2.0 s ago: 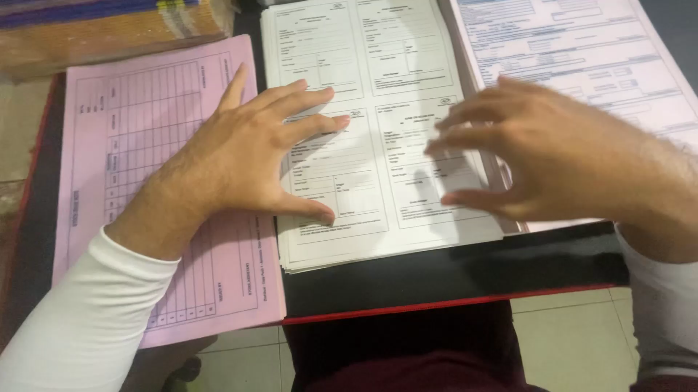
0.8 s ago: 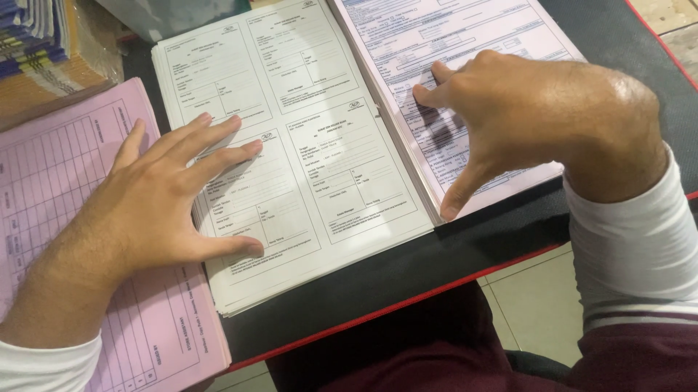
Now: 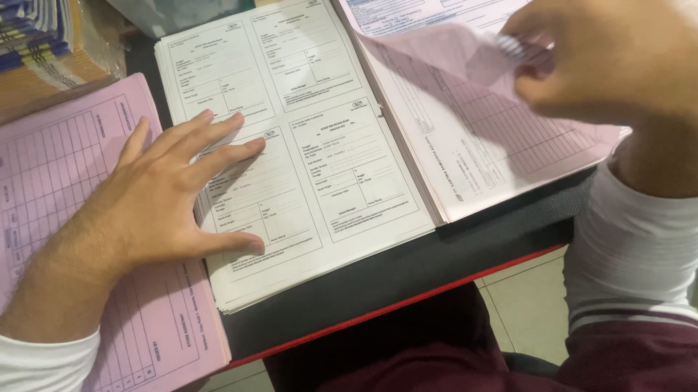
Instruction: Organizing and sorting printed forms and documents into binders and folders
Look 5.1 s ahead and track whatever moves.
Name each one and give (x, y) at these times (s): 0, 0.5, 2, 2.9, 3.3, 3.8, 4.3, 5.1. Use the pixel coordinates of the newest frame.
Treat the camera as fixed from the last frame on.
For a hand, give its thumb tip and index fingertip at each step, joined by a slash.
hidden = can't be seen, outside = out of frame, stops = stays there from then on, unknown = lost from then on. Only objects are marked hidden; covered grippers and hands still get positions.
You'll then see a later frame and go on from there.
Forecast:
pink form with dense blue print: (447, 16) (424, 12) (67, 294) (105, 254) (33, 286) (24, 298) (0, 309) (68, 265)
left hand: (259, 252)/(260, 142) (255, 229)/(256, 141) outside (6, 230)/outside (28, 228)/outside (32, 225)/outside (127, 242)/(102, 173) (123, 210)/(70, 140)
right hand: (530, 73)/(523, 74) (468, 78)/(411, 59) (349, 233)/(309, 196) (288, 318)/(219, 287) (255, 367)/(183, 334) (247, 369)/(183, 341) (237, 372)/(186, 344) (258, 368)/(197, 330)

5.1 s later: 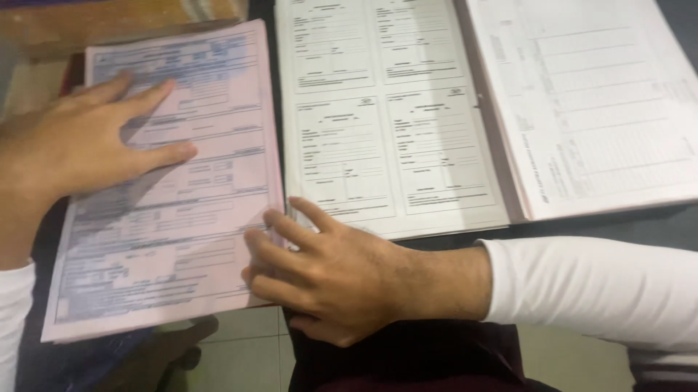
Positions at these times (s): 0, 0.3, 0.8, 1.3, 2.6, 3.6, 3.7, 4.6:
pink form with dense blue print: (169, 180) (194, 149) stops
white form with lined table: (583, 87) (583, 87) (583, 87) (583, 87) (616, 56) (409, 61) (385, 68) (385, 102)
left hand: (200, 150)/(166, 76) (397, 165)/(404, 86) (575, 189)/(583, 109) (577, 203)/(592, 113) (569, 144)/(532, 132) (330, 120)/(356, 106) (326, 131)/(339, 114) (339, 159)/(350, 113)
right hand: (294, 324)/(252, 273) (296, 296)/(270, 279) (304, 306)/(261, 275) (306, 301)/(268, 268) (305, 295)/(285, 277) (293, 327)/(301, 306) (335, 282)/(329, 285) (383, 239)/(353, 179)

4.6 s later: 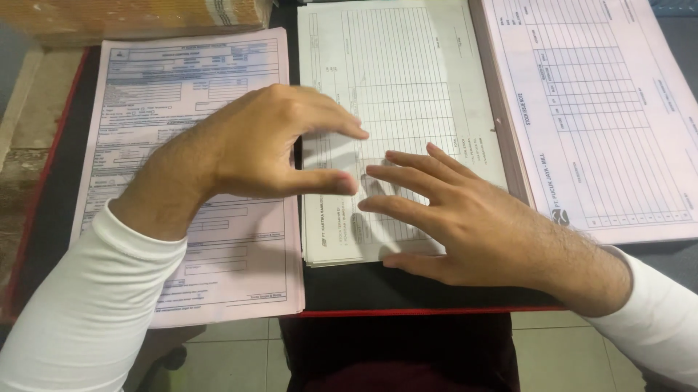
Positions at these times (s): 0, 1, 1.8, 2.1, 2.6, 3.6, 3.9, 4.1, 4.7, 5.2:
white form with lined table: (398, 131) (398, 122) (396, 119) (328, 179) stops
pink stock issue note: (600, 109) (600, 109) (600, 109) (600, 109) (600, 109) (594, 108) (511, 130) (349, 139) outside outside
left hand: (354, 191)/(363, 140) (361, 191)/(366, 103) (365, 209)/(378, 109) (371, 212)/(381, 103) (487, 137)/(478, 74) (543, 91)/(602, 105) (492, 84)/(511, 85) (216, 152)/(248, 170) outside outside
right hand: (388, 268)/(363, 206) (388, 227)/(381, 157) (396, 223)/(388, 149) (396, 257)/(405, 194) (413, 274)/(430, 190) (410, 284)/(421, 192) (395, 298)/(410, 196) (333, 353)/(350, 243) outside outside

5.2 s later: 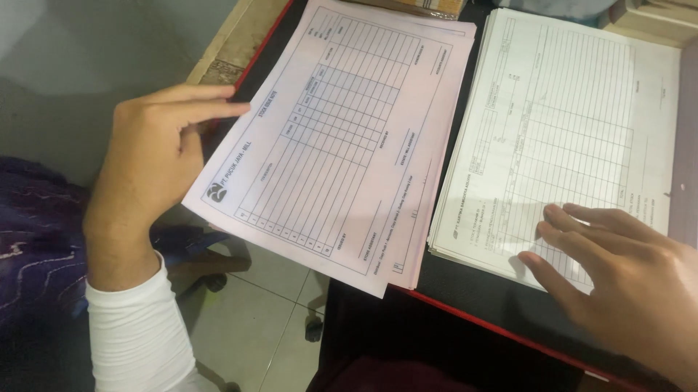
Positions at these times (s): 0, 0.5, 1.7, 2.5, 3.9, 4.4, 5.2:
pink stock issue note: (340, 139) (328, 128) (421, 122) stops
white four-panel form: outside outside outside outside (688, 121) (669, 130) (672, 131)
left hand: (182, 125)/(244, 105) (268, 249)/(230, 134) (652, 232)/(659, 181) outside (684, 151)/(678, 120) (580, 161)/(620, 156) (594, 258)/(657, 177)
right hand: (525, 253)/(542, 230) (487, 216)/(504, 197) (545, 255)/(573, 241) (616, 278)/(663, 274) outside outside outside

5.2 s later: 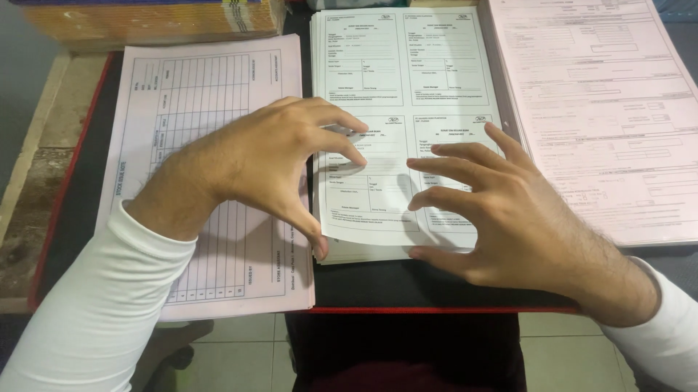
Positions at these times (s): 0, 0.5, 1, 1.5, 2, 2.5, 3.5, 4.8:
white four-panel form: (408, 114) (411, 112) (417, 110) (440, 101) stops
pink form with faded gray print: (602, 109) (602, 109) (602, 109) (602, 109) (602, 109) (639, 103) (487, 106) (250, 162)
left hand: (320, 258)/(361, 168) (351, 244)/(380, 152) (357, 237)/(384, 152) (385, 200)/(390, 140) (393, 190)/(406, 131) (400, 190)/(416, 129) (439, 124)/(424, 58) (189, 113)/(189, 95)
right hand: (417, 258)/(416, 212) (418, 265)/(409, 205) (414, 248)/(401, 183) (493, 204)/(489, 164) (592, 220)/(630, 147) (655, 183)/(674, 142) (579, 186)/(558, 194) (355, 280)/(307, 208)

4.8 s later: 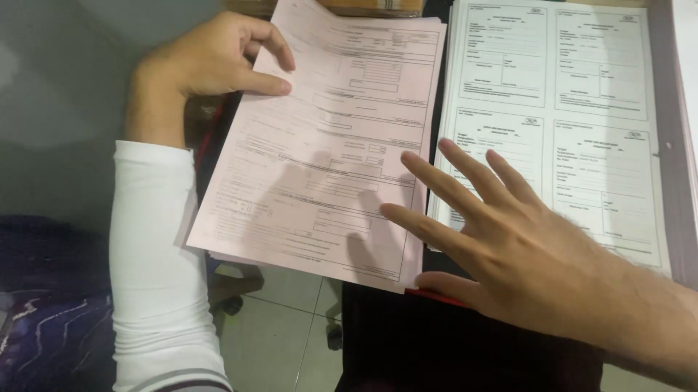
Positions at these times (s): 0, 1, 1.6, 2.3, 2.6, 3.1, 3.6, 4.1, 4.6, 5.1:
left hand: (286, 91)/(289, 74) (294, 61)/(257, 33) (294, 60)/(275, 38) (325, 95)/(318, 45) (325, 93)/(317, 43) (312, 76)/(317, 41) (309, 69)/(320, 35) (316, 66)/(325, 35) (329, 66)/(323, 34) (327, 75)/(315, 30)
right hand: (418, 292)/(387, 208) (375, 301)/(351, 192) (373, 295)/(350, 194) (358, 241)/(349, 154) (325, 149)/(335, 55) (341, 253)/(309, 151) (338, 161)/(310, 89) (359, 365)/(321, 243) (378, 294)/(358, 250) (344, 286)/(327, 243)

